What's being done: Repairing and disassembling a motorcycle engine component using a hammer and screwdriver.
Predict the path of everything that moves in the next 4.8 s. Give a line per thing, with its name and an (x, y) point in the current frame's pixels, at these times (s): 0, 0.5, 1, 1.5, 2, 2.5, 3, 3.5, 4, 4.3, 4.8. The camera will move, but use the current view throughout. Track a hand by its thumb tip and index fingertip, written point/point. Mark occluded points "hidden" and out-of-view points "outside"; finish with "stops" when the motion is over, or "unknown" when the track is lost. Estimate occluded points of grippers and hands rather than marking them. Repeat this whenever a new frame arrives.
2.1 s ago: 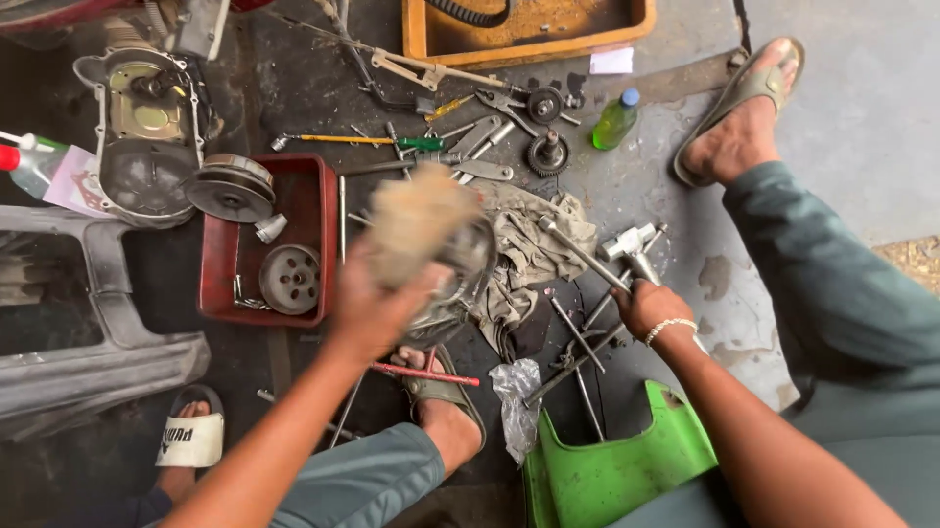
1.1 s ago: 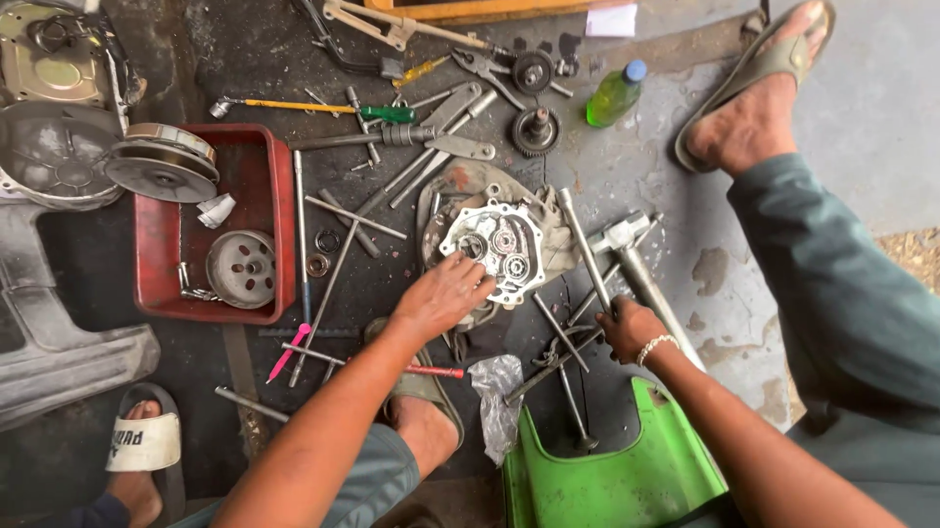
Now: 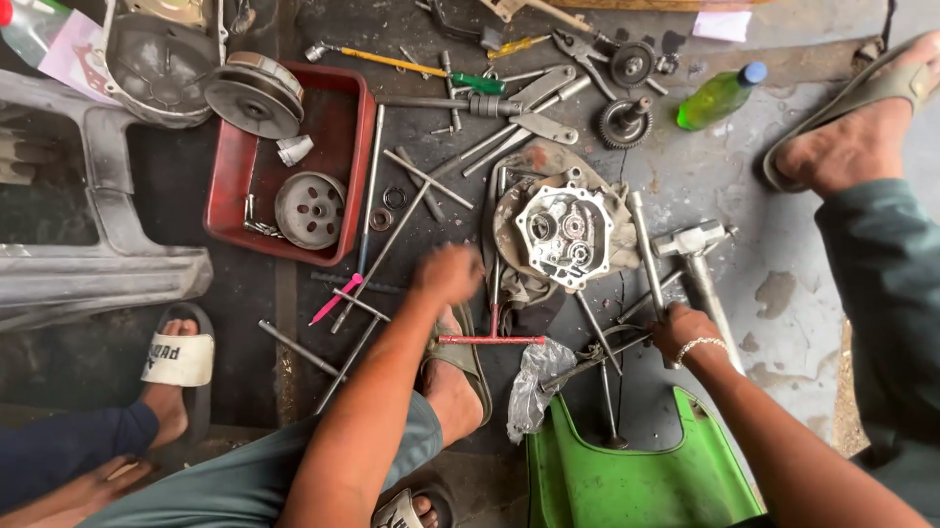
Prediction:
long steel socket extension bar: (651, 270) (658, 274) (664, 287) stops
small pink stick: hidden (478, 268) (526, 272) (560, 402) (580, 410) (597, 418) (566, 403) (583, 451) (460, 302) (458, 253) (455, 246)
left hand: (479, 273)/(476, 267) (482, 281)/(463, 263) (521, 283)/(508, 266) (532, 414)/(529, 397) (550, 418)/(549, 398) (579, 437)/(577, 409) (556, 407)/(536, 390) (558, 464)/(521, 439) (461, 308)/(447, 300) (461, 261)/(450, 255) (511, 214)/(492, 188)
right hand: (650, 324)/(670, 323) (653, 323)/(676, 323) (569, 286)/(580, 269) (553, 409)/(556, 404) (576, 400)/(572, 408) (601, 373)/(574, 415) (586, 430)/(575, 393) (590, 485)/(588, 455) (617, 257)/(611, 247) (583, 240)/(586, 234) (576, 234)/(577, 225)

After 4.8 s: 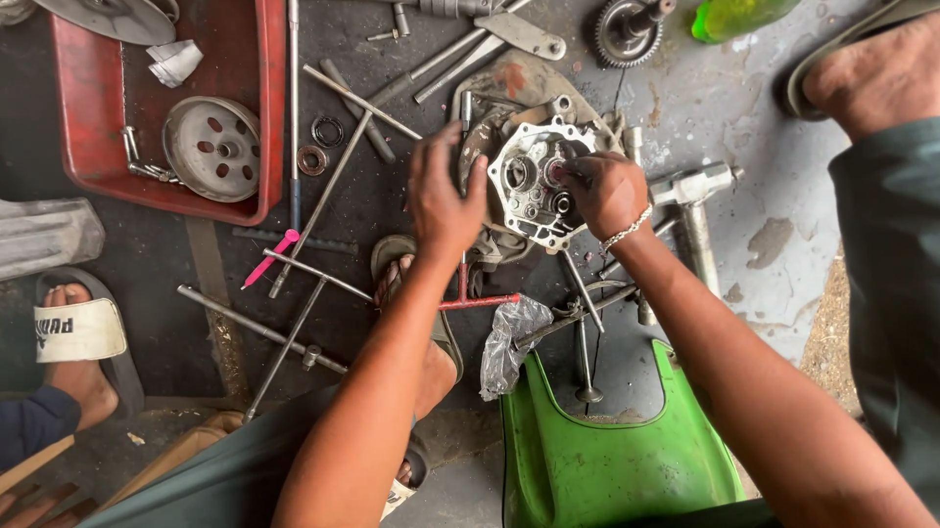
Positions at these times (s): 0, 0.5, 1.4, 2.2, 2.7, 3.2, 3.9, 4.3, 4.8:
steel hammer with pipe handle: (702, 251) (702, 251) (702, 251) (693, 270) (695, 273) (690, 266) (720, 216) (660, 190) (671, 227)
thin steel punch rod: (585, 290) (585, 290) (585, 290) (562, 287) (565, 224) (569, 145) (588, 137) hidden hidden
left hand: (481, 159)/(455, 124) (503, 159)/(465, 125) (498, 157)/(448, 130) (563, 309)/(572, 298) (577, 192)/(563, 165) (559, 168)/(572, 134) (570, 159)/(592, 131) (560, 152)/(592, 116) (543, 159)/(565, 160)
right hand: (562, 179)/(563, 168) (563, 180)/(562, 169) (647, 207)/(695, 204) (652, 213)/(689, 198) (647, 214)/(682, 200) (646, 212)/(678, 197) (670, 202)/(714, 158) (640, 194)/(670, 157) (637, 216)/(645, 186)

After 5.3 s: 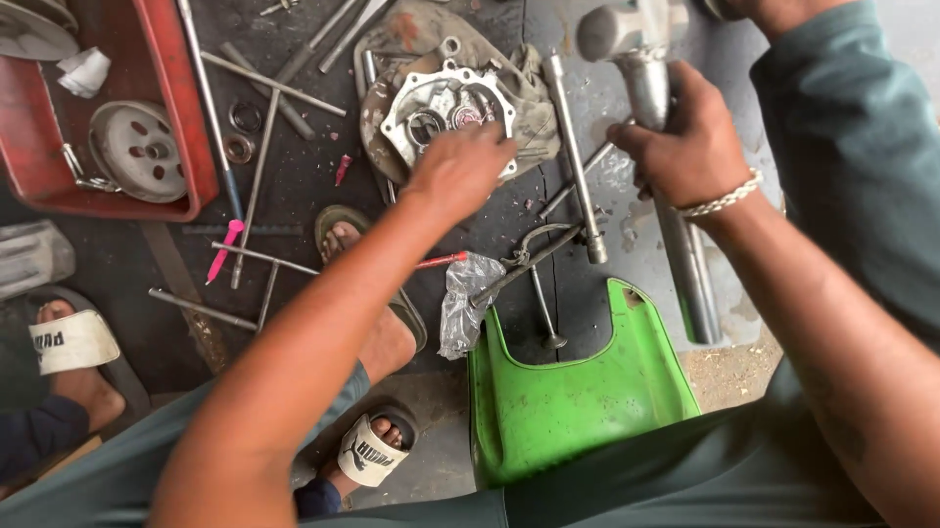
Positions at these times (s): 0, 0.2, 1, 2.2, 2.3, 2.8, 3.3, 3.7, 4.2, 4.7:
steel hammer with pipe handle: (664, 161) (667, 165) (646, 168) (576, 148) (577, 142) (563, 151) (564, 146) (631, 156) (608, 178) (571, 140)
thin steel punch rod: hidden hidden (499, 102) hidden hidden hidden hidden (450, 87) (489, 115) hidden
left hand: (498, 181)/(506, 146) (503, 152)/(507, 146) (505, 117)/(506, 86) (475, 128)/(500, 99) (469, 130)/(500, 93) (454, 140)/(479, 107) (474, 142)/(485, 110) (469, 95)/(454, 66) (492, 128)/(498, 106) (480, 128)/(492, 106)
right hand: (609, 130)/(637, 90) (615, 134)/(641, 99) (591, 145)/(619, 121) (561, 160)/(577, 126) (565, 157)/(580, 124) (560, 168)/(566, 123) (561, 164)/(571, 125) (594, 125)/(623, 86) (577, 166)/(593, 129) (564, 149)/(578, 115)

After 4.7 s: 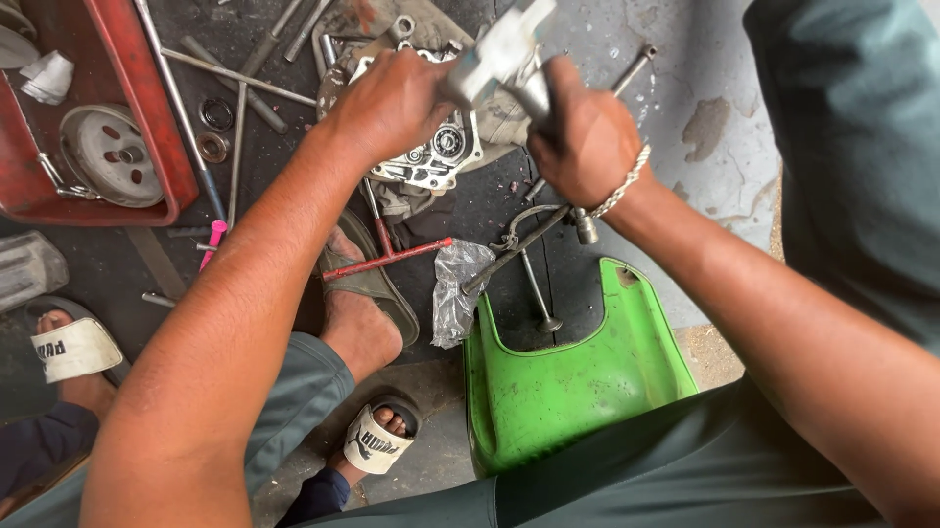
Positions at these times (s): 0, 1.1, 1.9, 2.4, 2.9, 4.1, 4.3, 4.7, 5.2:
silver gearbox cover with bearings: (420, 122) (420, 122) (420, 122) (401, 105) (440, 153) (419, 159) stops
steel hammer with pipe handle: (546, 114) (526, 126) (584, 171) (584, 172) (604, 189) (680, 221) (681, 222) (685, 225) (646, 192)
thin steel punch rod: hidden hidden hidden (537, 170) hidden (571, 169) (568, 170) (579, 162) (573, 167)
left hand: (453, 105)/(464, 79) (432, 119)/(446, 103) (516, 189)/(522, 177) (376, 119)/(327, 106) (372, 88)/(351, 85) (584, 155)/(557, 165) (574, 151)/(548, 166) (583, 145)/(561, 163) (580, 151)/(561, 152)
right hand: (544, 123)/(556, 83) (531, 136)/(551, 93) (541, 140)/(557, 89) (545, 136)/(559, 102) (558, 138)/(572, 115) (618, 166)/(639, 165) (622, 170)/(641, 167) (626, 185)/(648, 169) (625, 208)/(638, 173)

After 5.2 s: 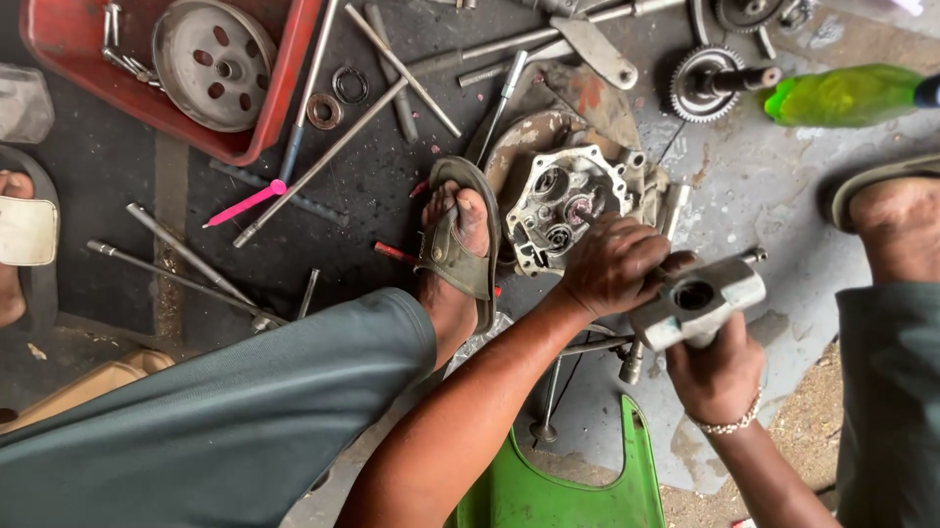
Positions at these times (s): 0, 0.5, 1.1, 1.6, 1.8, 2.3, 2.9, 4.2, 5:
steel hammer with pipe handle: (703, 326) (716, 338) (766, 359) (768, 353) (854, 391) (791, 357) (675, 284) (656, 260) (676, 288)
thin steel punch rod: (656, 274) (667, 282) (672, 285) (677, 281) (682, 277) (619, 228) (640, 248) hidden (512, 265)
left hand: (691, 271)/(661, 259) (701, 281)/(667, 266) (698, 269)/(656, 269) (701, 266)/(664, 264) (707, 255)/(669, 258) (645, 221)/(634, 219) (666, 264)/(631, 248) (508, 300)/(505, 289) (517, 242)/(508, 230)
right hand: (677, 329)/(705, 308) (691, 329)/(717, 309) (711, 370)/(744, 358) (717, 347)/(747, 320) (767, 357)/(777, 342) (832, 310)/(892, 259) (643, 301)/(638, 291) (640, 255)/(637, 253) (657, 287)/(661, 282)

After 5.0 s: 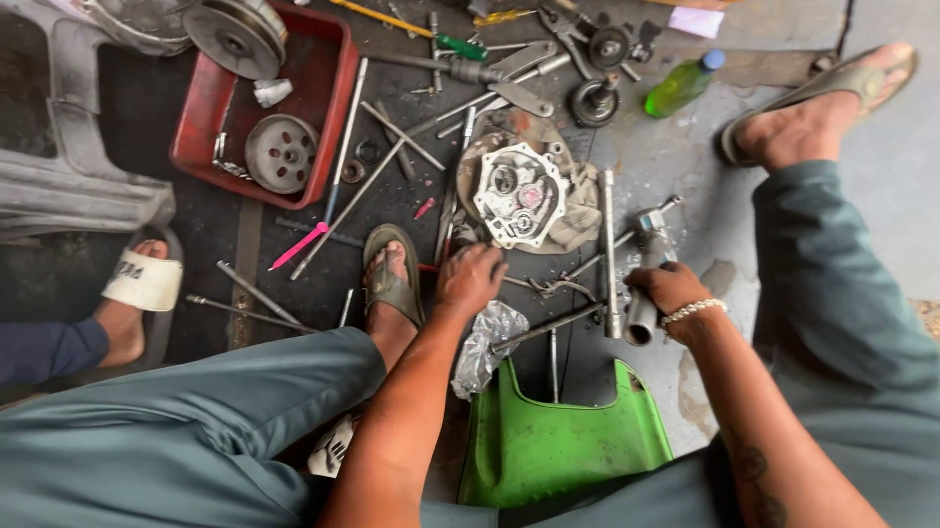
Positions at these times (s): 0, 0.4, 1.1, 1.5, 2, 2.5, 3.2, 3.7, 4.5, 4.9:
steel hammer with pipe handle: (648, 274) (652, 279) (655, 291) (660, 286) (640, 285) (649, 295) (662, 298) (714, 265) (710, 313) (694, 320)
T-wrench with red handle: (435, 267) (435, 267) (435, 267) (464, 290) (660, 250) (601, 195) (607, 195) (599, 197) (618, 172) (651, 181)
left hand: (504, 266)/(495, 259) (426, 207)/(413, 192) (448, 272)/(451, 271) (449, 293)/(452, 291) (567, 253)/(578, 228) (546, 210)/(536, 200) (560, 217)/(561, 205) (560, 218)/(560, 210) (575, 204)/(553, 198) (591, 211)/(569, 211)
right hand: (630, 276)/(637, 274) (636, 281)/(645, 277) (636, 289)/(654, 277) (638, 287)/(659, 286) (625, 283)/(651, 282) (640, 293)/(664, 288) (645, 270)/(648, 281) (668, 274)/(686, 273) (687, 254)/(682, 272) (686, 253)/(674, 268)

